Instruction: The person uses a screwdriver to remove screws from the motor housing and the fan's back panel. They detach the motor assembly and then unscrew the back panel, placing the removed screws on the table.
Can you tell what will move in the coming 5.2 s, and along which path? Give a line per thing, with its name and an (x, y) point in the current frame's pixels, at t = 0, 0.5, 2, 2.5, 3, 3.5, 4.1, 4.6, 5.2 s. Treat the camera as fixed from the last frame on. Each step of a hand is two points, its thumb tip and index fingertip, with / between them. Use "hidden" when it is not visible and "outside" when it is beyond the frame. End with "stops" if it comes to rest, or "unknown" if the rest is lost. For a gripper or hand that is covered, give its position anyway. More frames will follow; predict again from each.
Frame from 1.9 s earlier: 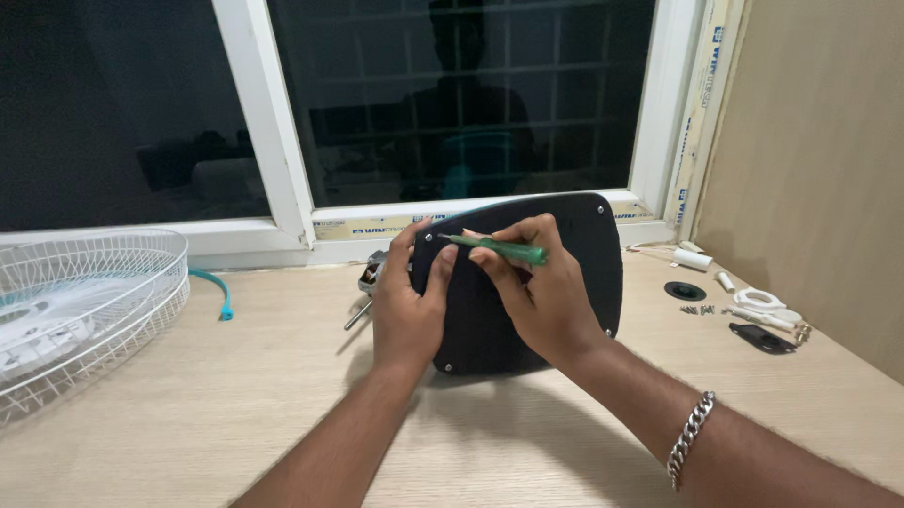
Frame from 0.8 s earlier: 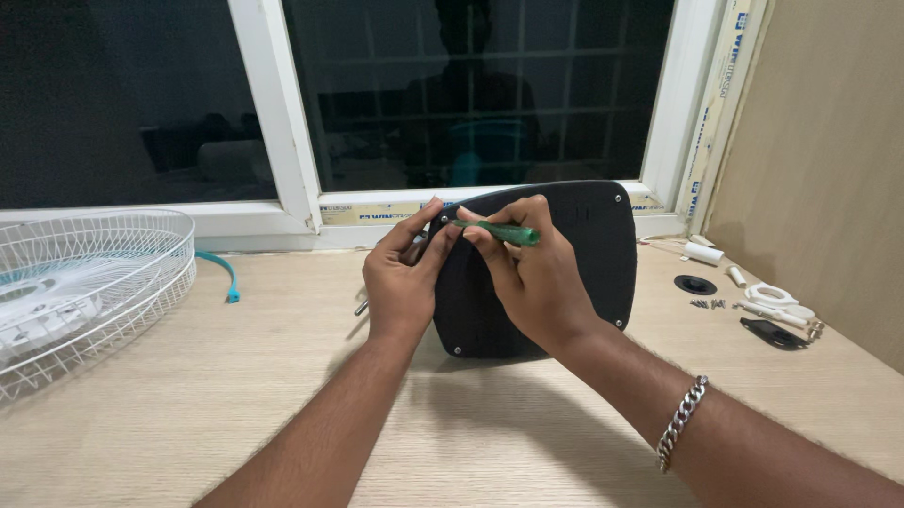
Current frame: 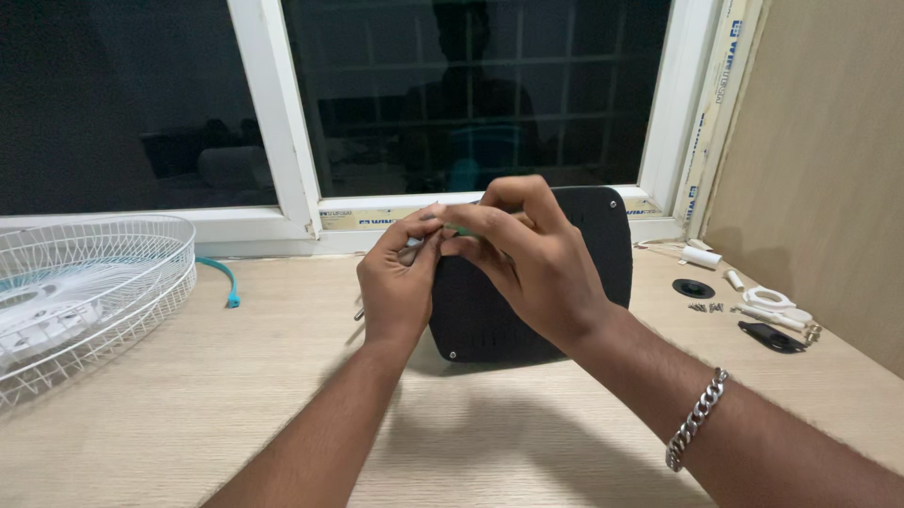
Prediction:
green-handled screwdriver: (458, 231) hidden hidden (433, 259) (471, 239) (497, 221) (527, 252) (619, 225) (650, 293)
black fan base with attached motor: (528, 275) (529, 276) (525, 276) (523, 274) (517, 272) (524, 273) (524, 272) (513, 274) (498, 264)
small silver screw: hidden hidden (432, 229) (431, 227) (429, 226) (450, 231) (490, 262) hidden hidden
left hand: (438, 235)/(444, 224) (443, 241)/(437, 220) (434, 247)/(430, 217) (434, 241)/(430, 214) (432, 232)/(423, 231) (445, 241)/(443, 235) (485, 269)/(456, 236) (456, 240)/(409, 235) (451, 244)/(405, 235)
right hand: (450, 249)/(452, 220) (435, 269)/(422, 254) (436, 275)/(424, 258) (437, 274)/(425, 241) (452, 243)/(461, 248) (468, 225)/(460, 227) (495, 264)/(489, 262) (584, 238)/(578, 237) (621, 320)/(629, 316)

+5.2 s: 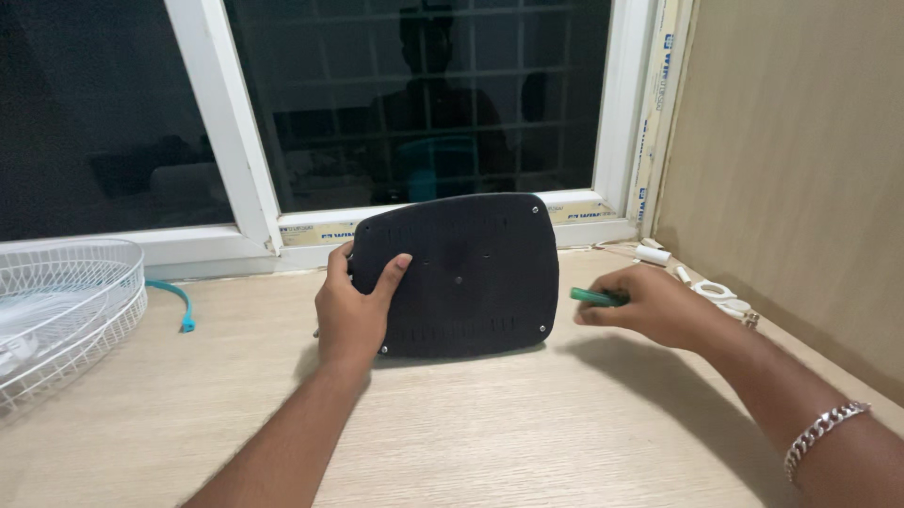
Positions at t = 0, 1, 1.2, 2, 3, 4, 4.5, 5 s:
green-handled screwdriver: (605, 298) (637, 226) (624, 217) (610, 199) (593, 230) (569, 223) (561, 224) (570, 221)
left hand: (408, 261)/(364, 253) (437, 242)/(388, 187) (484, 242)/(478, 193) (540, 233)/(530, 199) (550, 233)/(536, 206) (544, 226)/(532, 217) (542, 229)/(530, 208) (543, 228)/(529, 216)
right hand: (579, 325)/(587, 321) (629, 219)/(608, 226) (622, 201)/(598, 202) (602, 199)/(607, 189) (572, 238)/(585, 220) (556, 235)/(562, 190) (557, 236)/(550, 200) (555, 237)/(554, 191)

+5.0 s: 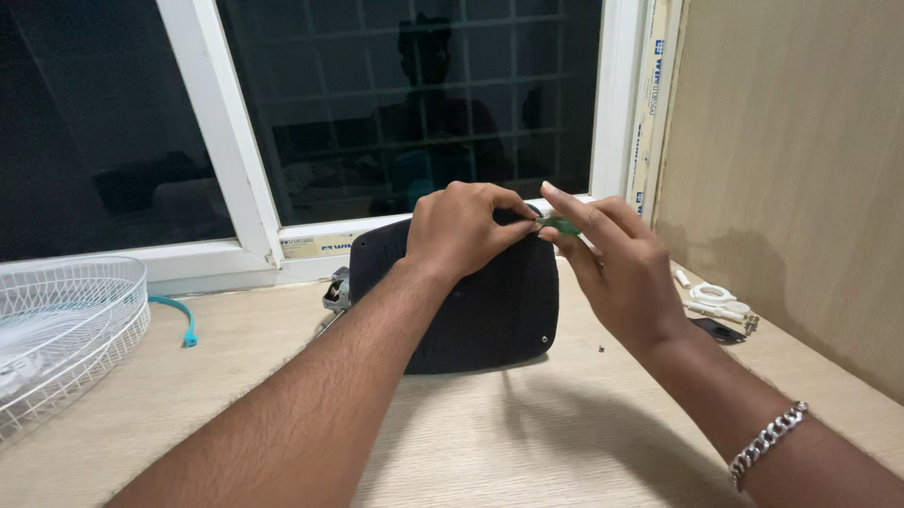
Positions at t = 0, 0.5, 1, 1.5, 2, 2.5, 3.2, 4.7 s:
right hand: (546, 241)/(544, 195) (549, 232)/(550, 207) (558, 234)/(560, 210) (551, 237)/(547, 202) (534, 255)/(523, 216) (569, 228)/(567, 193) (554, 240)/(552, 210) (564, 227)/(568, 200)

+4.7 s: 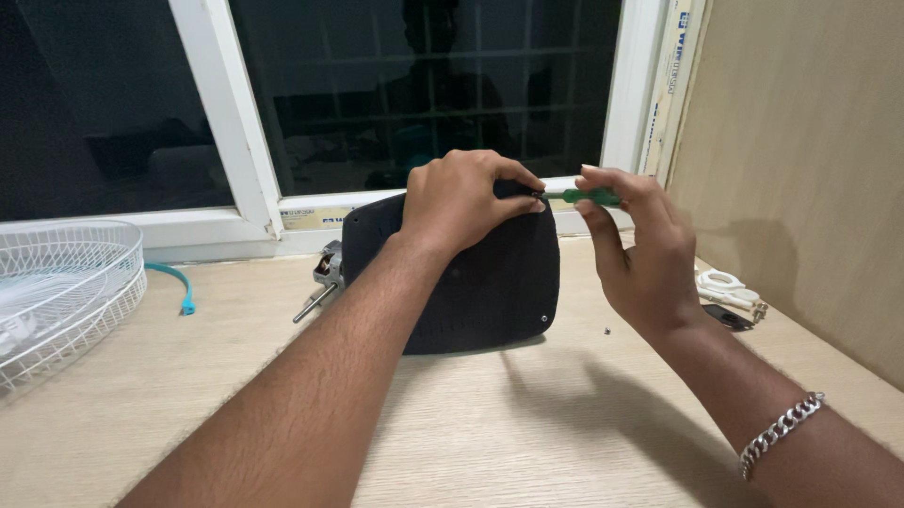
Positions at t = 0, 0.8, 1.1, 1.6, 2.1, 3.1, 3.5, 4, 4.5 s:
green-handled screwdriver: (581, 195) (565, 200) (570, 200) (564, 209) (618, 188) (606, 229) (605, 234) (640, 252) (639, 267)
small silver screw: (538, 195) (538, 196) (541, 194) hidden hidden (561, 208) (564, 209) (595, 201) (593, 259)
left hand: (540, 215)/(527, 190) (539, 212)/(529, 190) (537, 210)/(531, 190) (536, 210)/(534, 195) (542, 216)/(537, 203) (556, 208)/(534, 196) (556, 210)/(530, 201) (584, 206)/(584, 196) (601, 273)/(612, 212)
right hand: (580, 205)/(586, 176) (558, 223)/(567, 192) (559, 221)/(561, 192) (551, 225)/(551, 204) (592, 184)/(597, 183) (573, 221)/(581, 244) (568, 232)/(573, 252) (615, 198)/(591, 225) (593, 258)/(588, 271)

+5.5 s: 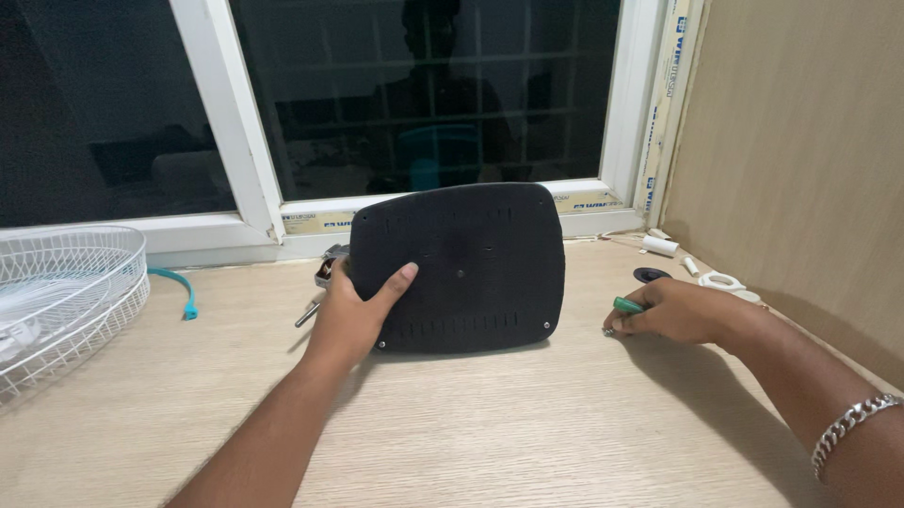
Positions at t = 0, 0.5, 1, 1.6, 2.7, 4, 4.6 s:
green-handled screwdriver: (631, 306) (631, 306) (673, 279) (635, 308) (628, 319) (656, 290) (606, 195)
black fan base with attached motor: (459, 270) (457, 271) (459, 272) (459, 269) (458, 269) (458, 269) (448, 202)
left hand: (414, 268)/(366, 263) (407, 280)/(377, 283) (405, 285)/(391, 292) (408, 286)/(383, 292) (409, 286)/(381, 291) (407, 285)/(384, 294) (398, 240)/(421, 255)
right hand: (617, 328)/(611, 327) (612, 325)/(607, 327) (637, 259)/(632, 275) (621, 327)/(626, 315) (615, 343)/(604, 339) (632, 311)/(638, 305) (623, 186)/(603, 206)

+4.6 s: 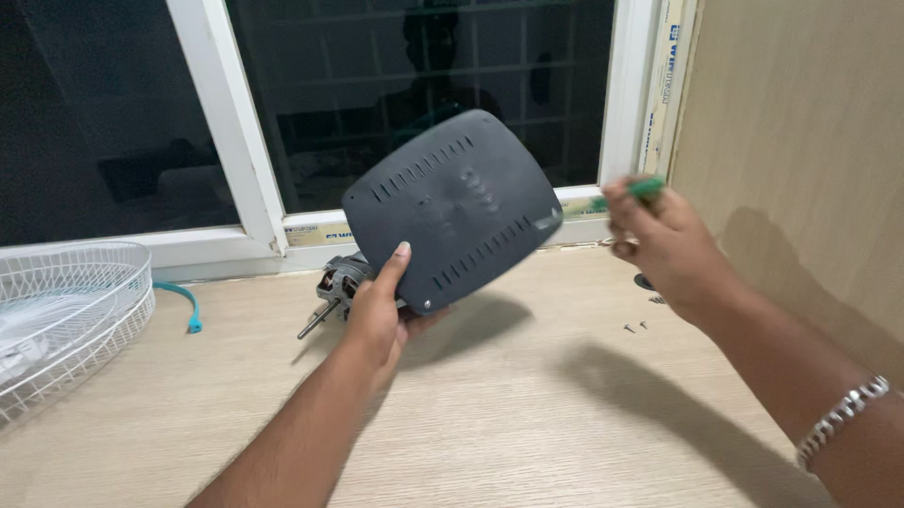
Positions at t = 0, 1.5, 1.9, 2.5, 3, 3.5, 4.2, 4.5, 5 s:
green-handled screwdriver: (610, 200) (482, 256) (476, 258) (477, 256) (444, 261) (412, 275) (420, 272) (426, 275) (430, 272)
left hand: (405, 247)/(428, 262) (418, 262)/(426, 261) (418, 262)/(428, 264) (418, 263)/(424, 264) (412, 264)/(426, 261) (401, 266)/(423, 257) stops
right hand: (627, 191)/(608, 212) (477, 253)/(483, 244) (467, 260)/(476, 243) (467, 253)/(473, 246) (434, 268)/(431, 204) (413, 280)/(380, 248) (415, 279)/(392, 259) (415, 284)/(395, 259) (419, 286)/(397, 264)

